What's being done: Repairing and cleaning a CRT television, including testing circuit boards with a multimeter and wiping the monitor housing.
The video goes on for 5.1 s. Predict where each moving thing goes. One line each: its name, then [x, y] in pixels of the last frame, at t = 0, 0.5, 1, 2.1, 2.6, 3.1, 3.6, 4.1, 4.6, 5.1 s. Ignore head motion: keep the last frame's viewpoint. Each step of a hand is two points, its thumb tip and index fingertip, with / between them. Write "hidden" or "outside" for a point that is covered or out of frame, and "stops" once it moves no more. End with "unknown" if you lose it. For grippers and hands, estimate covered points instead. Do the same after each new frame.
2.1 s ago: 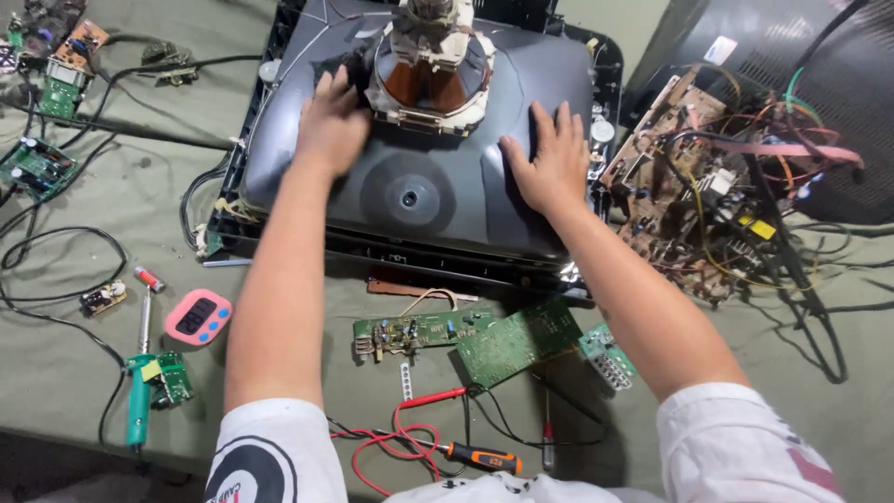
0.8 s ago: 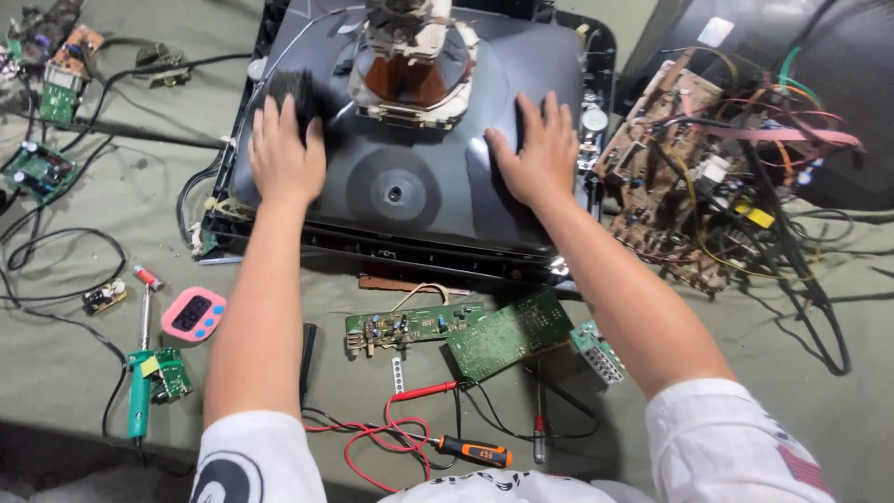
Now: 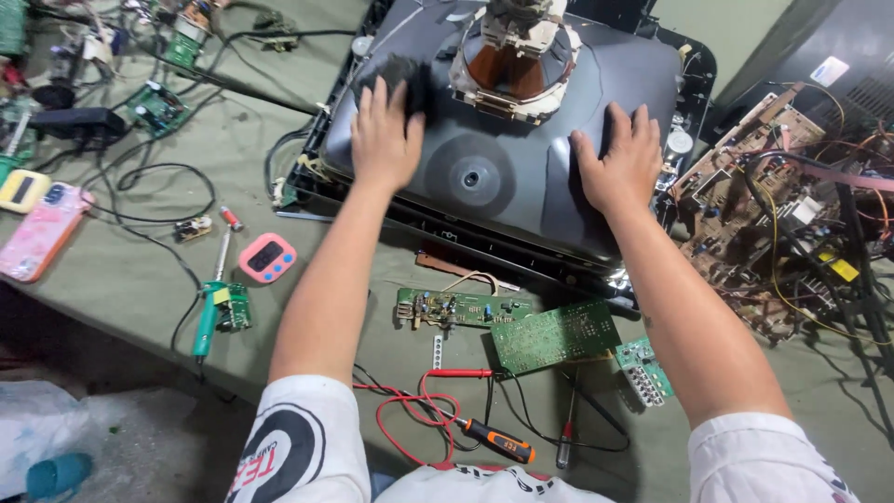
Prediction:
black wiping cloth: [397, 84] [417, 60] [420, 74] [540, 176] [580, 128] [636, 83] [593, 156] [614, 77] [606, 148] [618, 42]
left hand: [418, 115]/[404, 81] [432, 85]/[427, 59] [445, 108]/[434, 71] [531, 219]/[549, 183] [432, 133]/[411, 102] [435, 145]/[408, 114] [435, 138]/[410, 103] stops
right hand: [577, 133]/[613, 105] [578, 130]/[614, 102] [578, 130]/[612, 102] [487, 241]/[523, 181] [525, 155]/[582, 109] [597, 98]/[639, 71] [576, 181]/[603, 141] [585, 91]/[621, 63] [568, 181]/[604, 131] [595, 58]/[617, 28]

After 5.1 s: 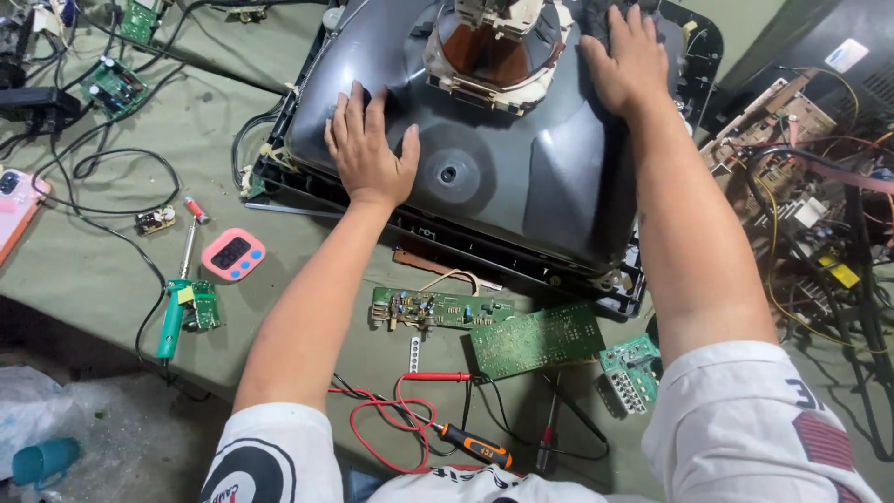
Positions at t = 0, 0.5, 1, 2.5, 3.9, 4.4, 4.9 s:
black wiping cloth: [615, 20] [604, 127] [616, 51] [598, 35] [638, 44] [588, 84] [625, 27]
right hand: [588, 37]/[614, 3] [562, 170]/[602, 112] [586, 73]/[613, 31] [564, 64]/[580, 16] [603, 69]/[625, 26] [549, 114]/[572, 61] [602, 35]/[624, 2]

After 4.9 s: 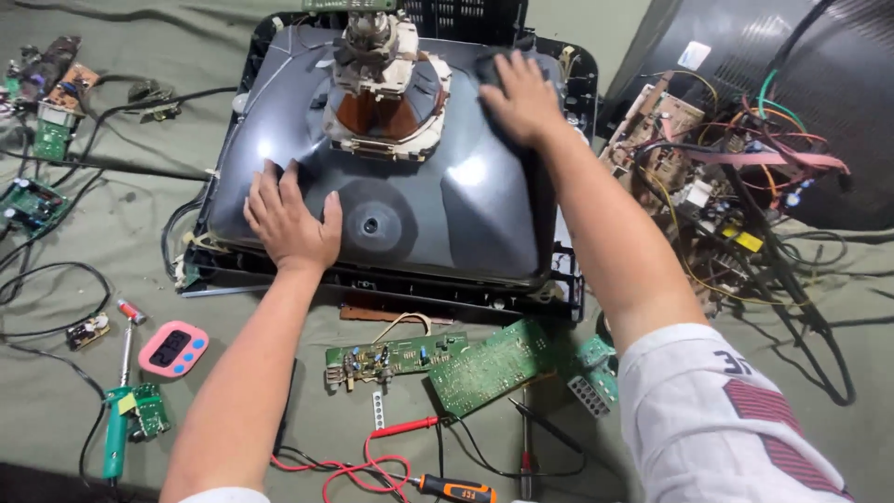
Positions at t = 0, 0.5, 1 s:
black wiping cloth: [503, 73] [527, 108] [507, 211]
right hand: [482, 83]/[497, 52] [500, 123]/[529, 90] [451, 264]/[495, 194]

